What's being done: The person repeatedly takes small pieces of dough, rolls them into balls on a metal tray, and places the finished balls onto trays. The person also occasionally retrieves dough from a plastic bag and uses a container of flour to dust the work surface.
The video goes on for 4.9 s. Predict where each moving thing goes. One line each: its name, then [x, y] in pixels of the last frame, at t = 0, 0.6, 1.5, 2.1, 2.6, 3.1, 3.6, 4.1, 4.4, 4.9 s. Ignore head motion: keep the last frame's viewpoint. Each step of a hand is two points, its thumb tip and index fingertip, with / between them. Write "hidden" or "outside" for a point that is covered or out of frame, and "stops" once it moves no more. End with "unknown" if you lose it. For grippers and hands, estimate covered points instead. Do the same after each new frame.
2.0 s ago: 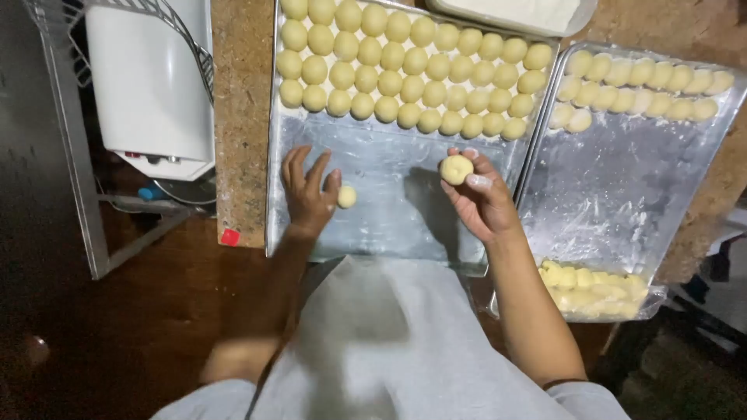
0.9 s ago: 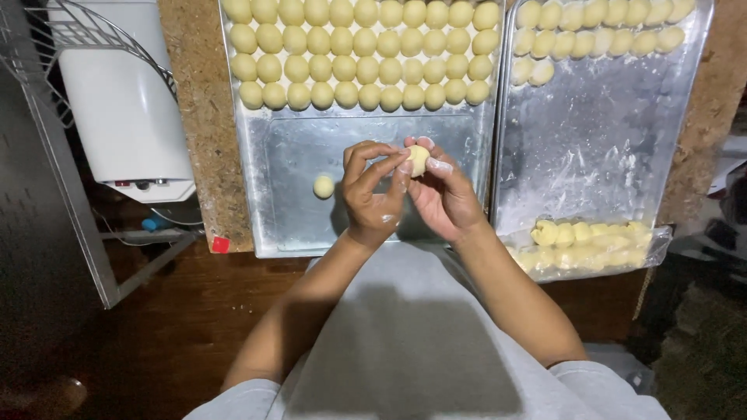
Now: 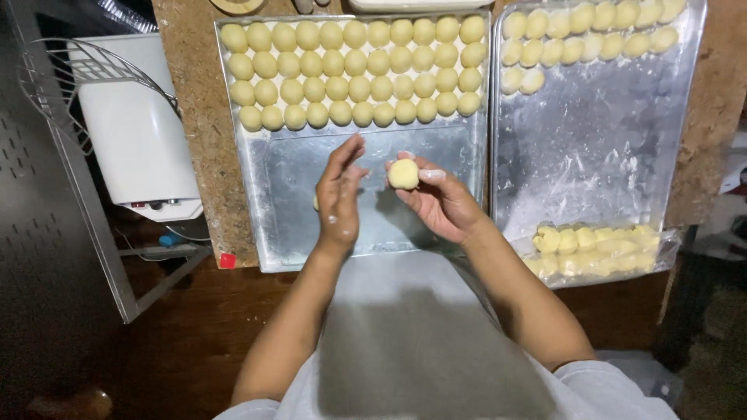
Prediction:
pale yellow dough ball: [404, 175] outside [574, 78] [556, 82] stops
pale yellow dough ball: [316, 202] [316, 202] [316, 202] [316, 202] [333, 169] [454, 0] outside outside outside [578, 77]
left hand: [355, 169]/[354, 141] [291, 182]/[280, 173] [301, 177]/[288, 170] [288, 194]/[283, 180] [290, 198]/[284, 180] [283, 192]/[277, 177] [289, 186]/[279, 178] [288, 182]/[278, 176] [294, 183]/[283, 176] [306, 183]/[295, 176]
right hand: [422, 167]/[403, 154] outside [574, 83]/[587, 68] [482, 100]/[487, 89] [333, 181]/[325, 159] outside outside outside outside [587, 91]/[598, 72]

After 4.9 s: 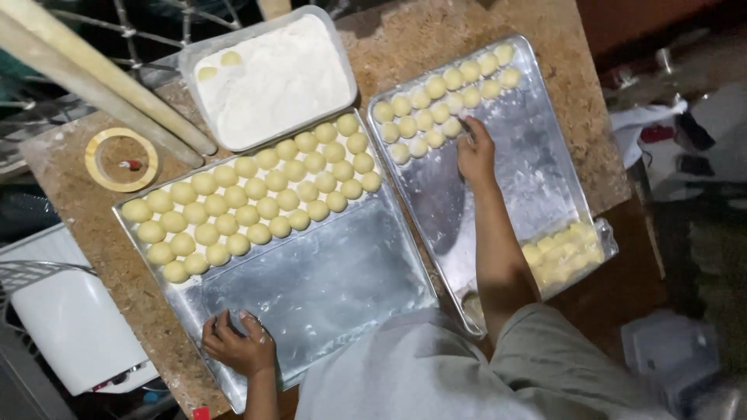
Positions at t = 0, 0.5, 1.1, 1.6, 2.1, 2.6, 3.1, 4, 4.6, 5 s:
pale yellow dough ball: hidden [504, 272] [360, 311] [289, 304] [287, 302] [270, 328] [263, 333] [278, 346] [263, 335] [260, 335]
pale yellow dough ball: hidden hidden [549, 302] [513, 262] [355, 285] [363, 274] [347, 287] [376, 298] [362, 279] [375, 278]
left hand: [238, 314]/[226, 311] [248, 319]/[236, 318] [361, 294]/[375, 281] [336, 341]/[320, 321] [295, 310]/[292, 293] [275, 322]/[275, 319] [282, 314]/[278, 322] [293, 335]/[289, 333] [279, 298]/[266, 280] [269, 324]/[266, 308]
right hand: [464, 136]/[465, 118] [505, 283]/[502, 256] [433, 334]/[417, 270] [510, 274]/[514, 259] [365, 320]/[355, 303] [361, 273]/[361, 269] [349, 288]/[342, 274] [369, 301]/[362, 290] [346, 275]/[341, 264] [368, 272]/[368, 268]

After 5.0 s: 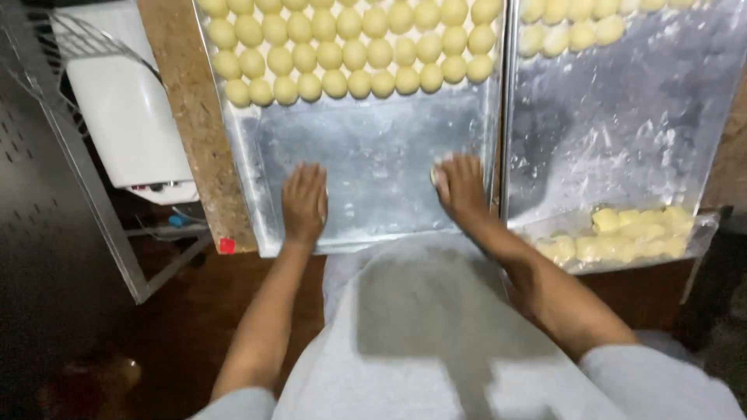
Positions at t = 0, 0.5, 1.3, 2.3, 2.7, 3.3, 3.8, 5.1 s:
pale yellow dough ball: [310, 195] [330, 200] [317, 164] [294, 182] [321, 204] [334, 195] [319, 185] [319, 185]
pale yellow dough ball: [447, 180] [416, 195] [412, 164] [443, 174] [431, 198] [418, 177] [408, 178] [412, 175]
left hand: [323, 188]/[324, 171] [350, 194]/[353, 178] [339, 153]/[340, 146] [317, 172]/[313, 170] [342, 197]/[339, 195] [359, 189]/[356, 187] [290, 199]/[272, 174] [305, 199]/[284, 174]
right hand: [438, 174]/[439, 169] [403, 189]/[402, 181] [402, 156]/[401, 146] [426, 164]/[432, 164] [414, 191]/[416, 188] [394, 191]/[429, 155] [391, 169]/[396, 171] [413, 177]/[419, 160]

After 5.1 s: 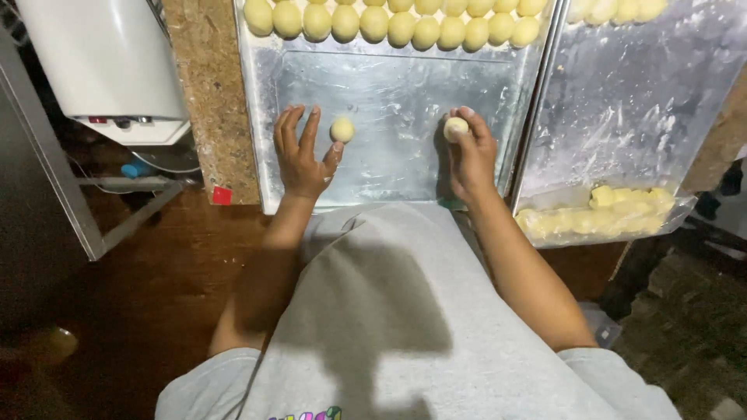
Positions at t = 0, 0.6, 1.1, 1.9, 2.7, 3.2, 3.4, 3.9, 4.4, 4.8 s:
pale yellow dough ball: [455, 128] [456, 161] [452, 192] [447, 175] [450, 97] [491, 51] [495, 38] [498, 15] outside outside
left hand: [340, 143]/[317, 111] [459, 187]/[459, 147] [453, 197]/[462, 172] [458, 190]/[463, 155] [462, 93]/[448, 77] [524, 54]/[522, 17] [525, 38]/outside [527, 29]/outside [436, 135]/[428, 117] [424, 132]/[417, 118]
right hand: [453, 132]/[461, 114] [493, 173]/[493, 139] [463, 208]/[472, 197] [469, 185]/[484, 155] [483, 99]/[481, 87] [508, 46]/[510, 30] [509, 34]/[511, 18] [480, 51]/[500, 9] outside outside

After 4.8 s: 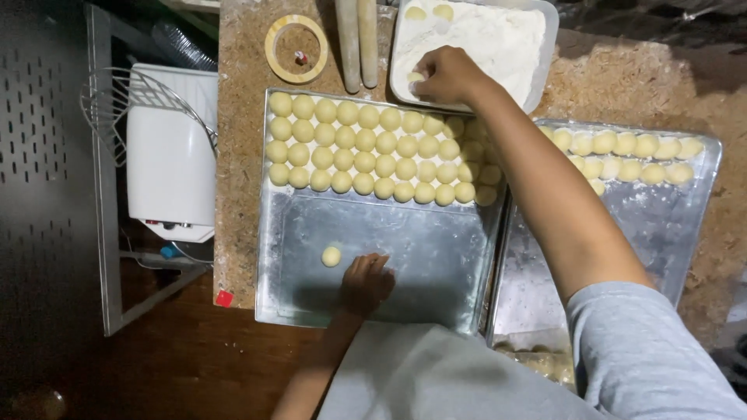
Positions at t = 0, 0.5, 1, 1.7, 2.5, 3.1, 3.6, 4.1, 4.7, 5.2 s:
pale yellow dough ball: [331, 255] [331, 255] [331, 255] [330, 253] [381, 262] [398, 282] [404, 296] [398, 276] [391, 261] [501, 70]
pale yellow dough ball: [417, 77] [579, 124] [615, 189] stops
left hand: [391, 270]/[385, 259] [397, 269]/[395, 258] [401, 272]/[400, 264] [287, 248]/[289, 233] [385, 281]/[370, 245] [395, 313]/[398, 278] [403, 308]/[404, 295] [393, 287]/[391, 277] [379, 265]/[387, 253] [367, 259]/[360, 244]
right hand: [411, 89]/[423, 85] [567, 138]/[598, 121] [624, 201]/[640, 192] [328, 274]/[321, 261] [400, 258]/[385, 247] [409, 262]/[389, 268] [408, 271]/[397, 286] [409, 271]/[398, 258] [403, 265]/[400, 246] [502, 83]/[502, 64]

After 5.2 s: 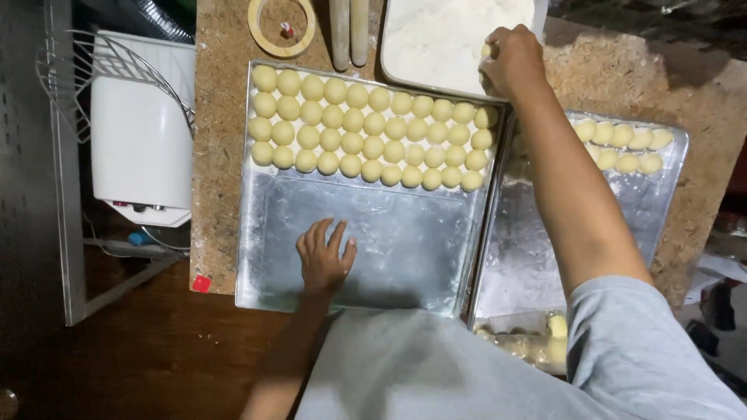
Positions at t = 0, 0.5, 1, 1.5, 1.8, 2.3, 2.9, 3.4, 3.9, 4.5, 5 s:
pale yellow dough ball: [488, 51] [504, 49] [608, 179] stops
yellow dough piece: [558, 325] [558, 325] [558, 325] [558, 325] [559, 329] [435, 292] [324, 272] [315, 282] [308, 261] [300, 273] [323, 256]
yellow dough piece: [575, 327] [575, 327] [575, 327] [575, 327] [575, 327] [575, 327] [583, 339] [402, 277] [399, 263] [406, 276] [394, 263]
left hand: [350, 239]/[343, 224] [354, 235]/[347, 223] [359, 238]/[351, 222] [361, 242]/[354, 227] [365, 248]/[358, 233] [447, 271]/[460, 276] [341, 314]/[330, 294] [343, 314]/[332, 291] [341, 244]/[327, 220] [319, 276]/[324, 264] [351, 255]/[355, 241]
right hand: [489, 64]/[489, 45] [496, 56]/[505, 37] [611, 189]/[617, 176] [639, 294]/[647, 276] [552, 338]/[563, 320] [527, 358]/[554, 298] [573, 349]/[576, 335] [378, 327]/[374, 310] [384, 259]/[383, 252] [392, 288]/[390, 282] [373, 257]/[377, 248]

